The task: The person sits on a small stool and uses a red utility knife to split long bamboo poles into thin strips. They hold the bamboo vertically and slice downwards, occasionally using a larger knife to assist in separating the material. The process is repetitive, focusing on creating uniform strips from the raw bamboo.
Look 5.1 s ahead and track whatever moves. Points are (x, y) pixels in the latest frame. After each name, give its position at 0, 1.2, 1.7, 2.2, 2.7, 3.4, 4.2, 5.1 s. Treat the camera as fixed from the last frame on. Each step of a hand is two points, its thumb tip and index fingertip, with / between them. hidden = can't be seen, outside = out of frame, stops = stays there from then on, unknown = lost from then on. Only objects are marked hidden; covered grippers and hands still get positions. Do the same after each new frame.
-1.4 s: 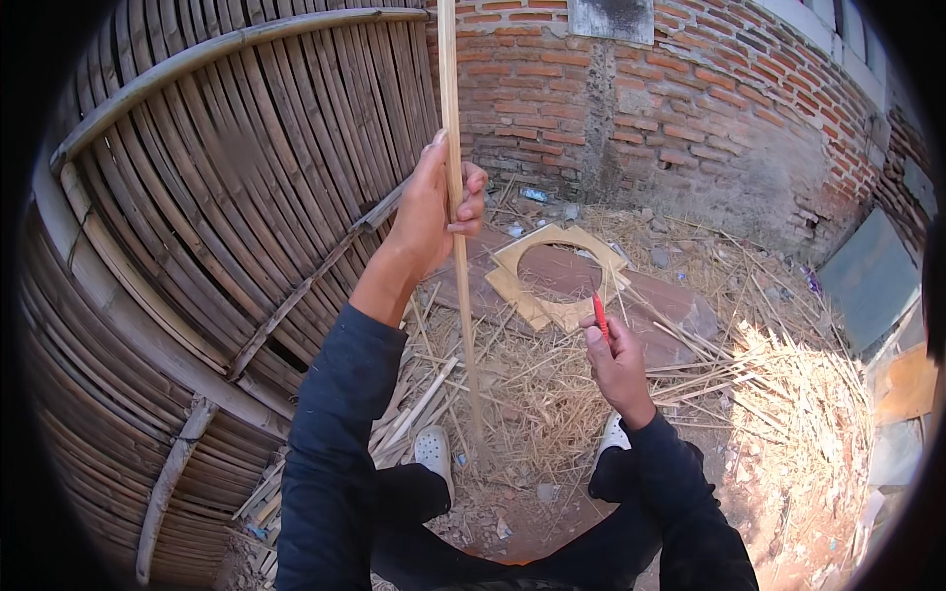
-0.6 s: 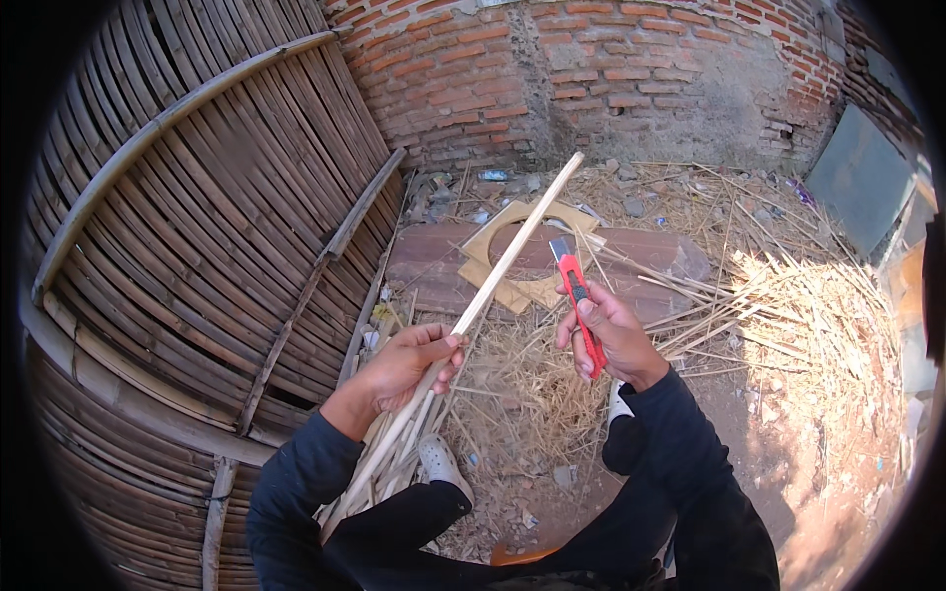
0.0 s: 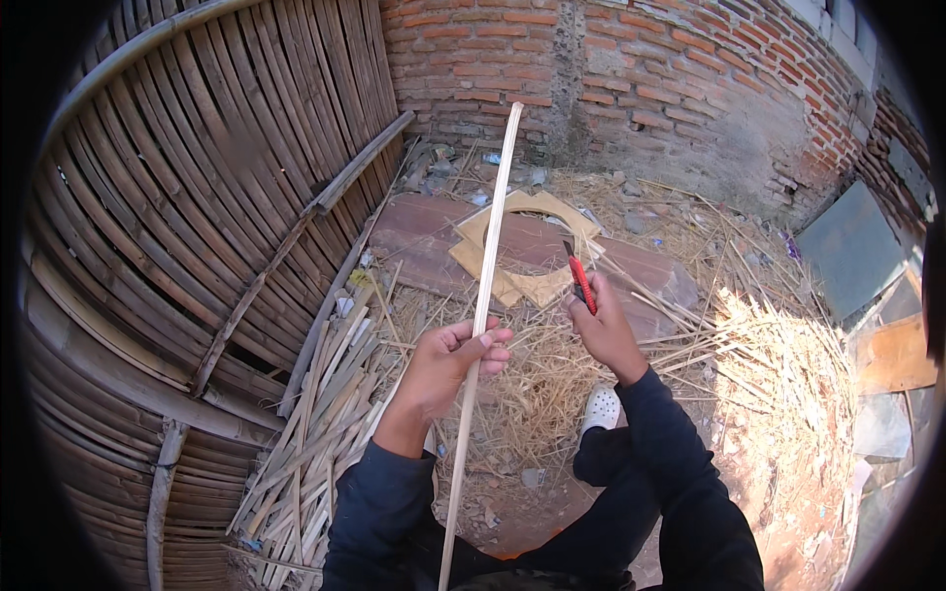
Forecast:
long bamboo strip: (479, 332) (512, 343) (518, 353) (535, 407) (503, 395) (499, 354) (505, 373) (537, 415)
red utility knife: (581, 279) (545, 333) (563, 305) (623, 287) (601, 294) (525, 358) (544, 328) (628, 286)
left hand: (491, 334)/(497, 324) (515, 356)/(524, 335) (518, 373)/(527, 357) (512, 457)/(523, 439) (496, 428)/(507, 405) (501, 381)/(511, 363) (492, 405)/(501, 375) (501, 487)/(512, 463)
right hand: (572, 299)/(573, 289) (522, 344)/(560, 341) (541, 313)/(571, 314) (607, 283)/(624, 288) (589, 293)/(600, 300) (505, 364)/(537, 363) (523, 334)/(549, 341) (615, 286)/(632, 291)

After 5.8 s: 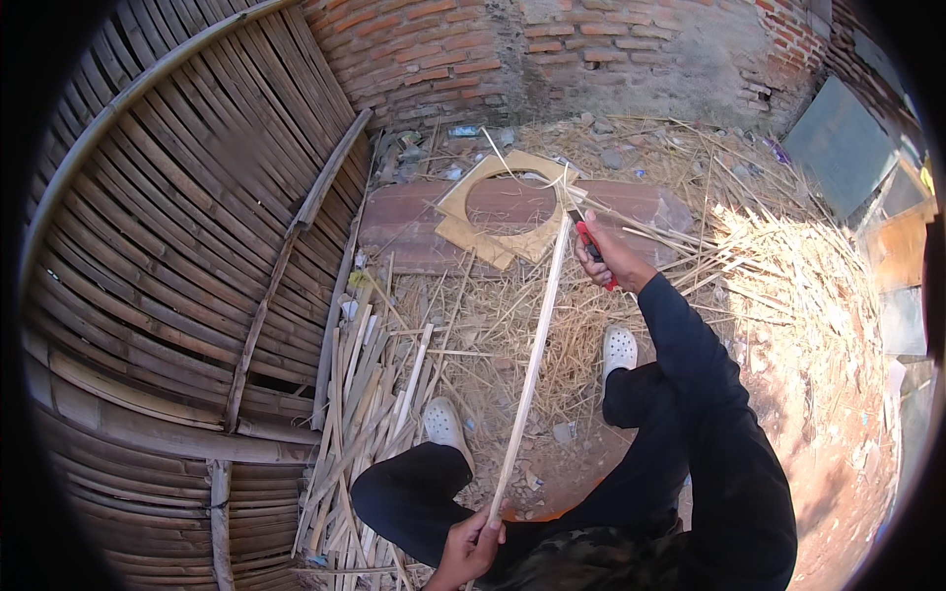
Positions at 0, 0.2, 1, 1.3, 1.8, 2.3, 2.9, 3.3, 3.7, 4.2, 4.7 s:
long bamboo strip: (529, 387) (549, 386) (566, 387) (540, 411) (537, 386) (535, 392) (538, 385) (544, 385) (502, 325) (468, 329) (438, 319)
red utility knife: (590, 245) (607, 221) (629, 221) (657, 219) (619, 223) (610, 229) (615, 224) (634, 210) (574, 232) hidden hidden
large black knife: hidden hidden hidden hidden hidden hidden hidden hidden hidden (677, 479) (685, 458)
left hand: (499, 521)/(505, 533) (509, 519)/(515, 536) (519, 497)/(537, 498) (511, 510)/(529, 511) (504, 500)/(519, 498) (505, 502)/(520, 498) (509, 492)/(521, 484) (525, 450)/(538, 445) (510, 334)/(522, 323) (474, 341)/(481, 343) (441, 334)/(438, 339)
right hand: (588, 214)/(592, 256) (584, 204)/(576, 215) (615, 193)/(610, 218) (640, 198)/(638, 219) (593, 207)/(586, 217) (585, 216)/(584, 234) (592, 212)/(586, 227) (614, 191)/(612, 207) (563, 227)/(573, 237) (651, 414)/(658, 418) (669, 480)/(688, 476)

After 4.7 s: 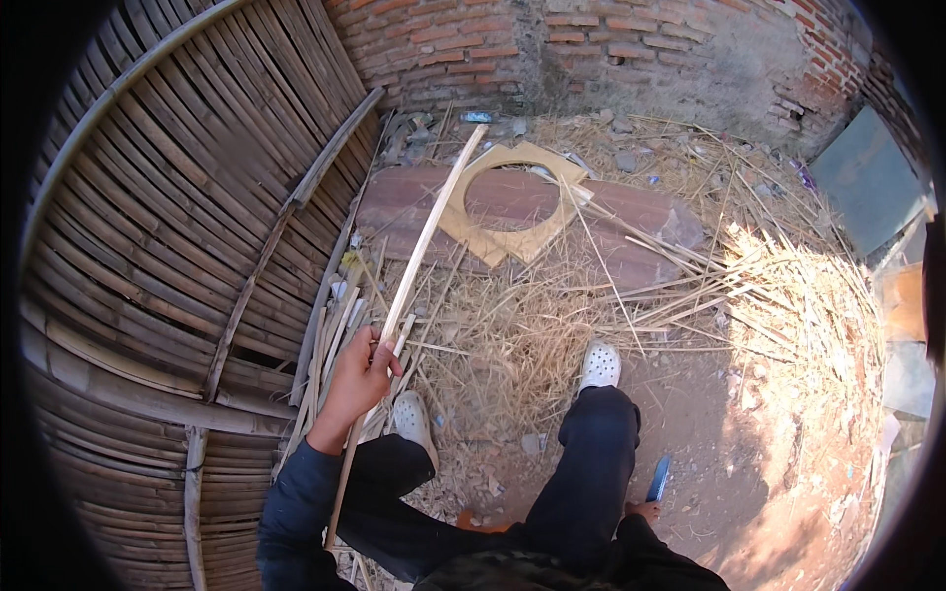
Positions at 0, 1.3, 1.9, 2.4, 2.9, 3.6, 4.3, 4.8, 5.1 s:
long bamboo strip: (390, 325) (314, 396) (324, 372) (331, 366) (328, 367) (328, 367) (325, 367) (327, 368) (332, 359)
large black knife: (656, 485) (712, 310) (485, 363) (484, 360) (497, 378) (500, 373) (494, 368) (488, 377) (503, 381)
left hand: (391, 342)/(390, 345) (368, 388)/(367, 385) (391, 371)/(386, 367) (379, 367)/(379, 360) (374, 365)/(367, 360) (370, 366)/(370, 360) (371, 369)/(366, 364) (375, 365)/(371, 359) (383, 359)/(381, 352)
right hand: (636, 505)/(657, 503) (682, 393)/(662, 398) (488, 392)/(499, 397) (488, 394)/(498, 392) (498, 406)/(507, 405) (496, 405)/(510, 401) (496, 405)/(501, 407) stops

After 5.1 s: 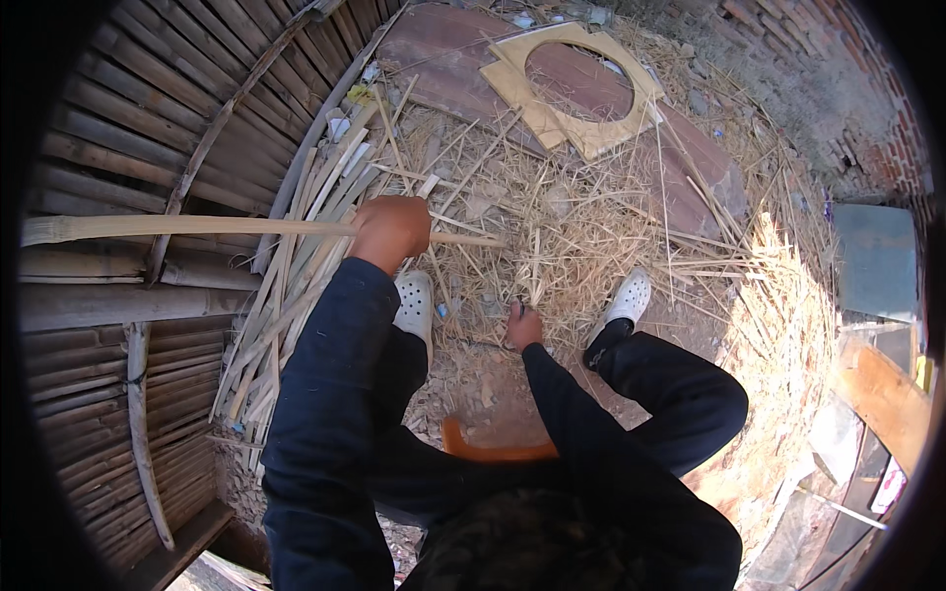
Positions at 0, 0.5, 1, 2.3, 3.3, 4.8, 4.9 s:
large black knife: (519, 278) (494, 283) (517, 283) (526, 260) (522, 271) stops
left hand: (409, 238)/(403, 225) (396, 248)/(395, 235) (397, 244)/(395, 231) (431, 233)/(430, 221) (414, 237)/(414, 226) stops

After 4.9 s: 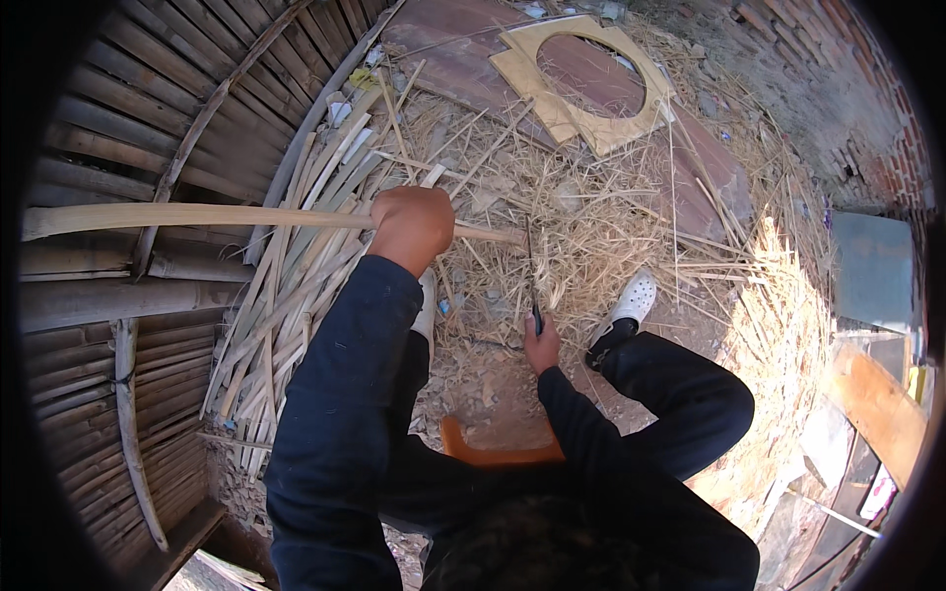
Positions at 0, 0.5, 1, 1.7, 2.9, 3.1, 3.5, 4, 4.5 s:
large black knife: (532, 276) (537, 285) (531, 280) (523, 283) (523, 278) (534, 262) (530, 277) (528, 278) (544, 251)
left hand: (427, 234)/(424, 222) (390, 231)/(384, 226) (386, 231)/(382, 220) (415, 236)/(414, 240) (412, 222)/(410, 223) (413, 223)/(411, 223) (417, 218)/(413, 218) (417, 220)/(417, 220) (409, 223)/(407, 227)
right hand: (529, 315)/(532, 320) (533, 321)/(537, 328) (526, 318)/(532, 321) (522, 320)/(527, 323) (527, 296)/(533, 304) (532, 296)/(535, 301) (530, 300)/(538, 302) (531, 303)/(534, 314) (537, 302)/(537, 306)

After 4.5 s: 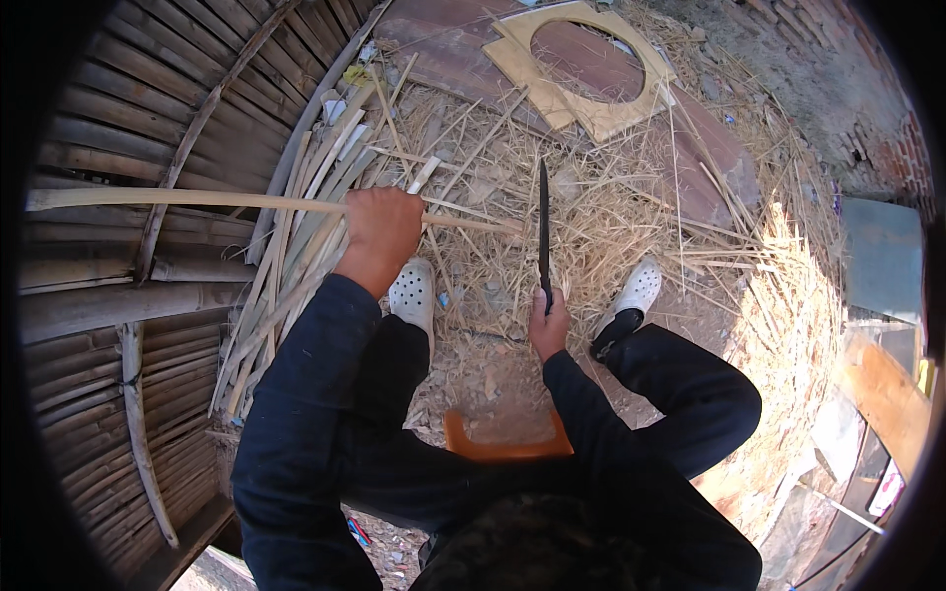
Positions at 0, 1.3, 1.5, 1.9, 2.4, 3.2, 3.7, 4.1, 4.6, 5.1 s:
long bamboo strip: (328, 207) (313, 209) (324, 198) (322, 196) (333, 185) (364, 141) (320, 184) (303, 213) (301, 211) (307, 199)
large black knife: (544, 241) (533, 257) (526, 284) (525, 262) (527, 285) (530, 274) (537, 260) (539, 254) (533, 266) (532, 273)
left hand: (400, 217)/(399, 221) (381, 215)/(380, 213) (394, 209)/(392, 205) (394, 213)/(394, 210) (414, 206)/(411, 201) (450, 199)/(446, 188) (402, 210)/(393, 197) (380, 225)/(375, 213) (381, 216)/(373, 207) (389, 218)/(385, 206)
right hand: (537, 294)/(538, 297) (521, 308)/(526, 313) (524, 312)/(531, 319) (525, 302)/(528, 312) (527, 310)/(530, 317) (535, 315)/(539, 320) (529, 308)/(530, 312) (527, 303)/(531, 305) (527, 298)/(536, 299) (530, 299)/(537, 311)

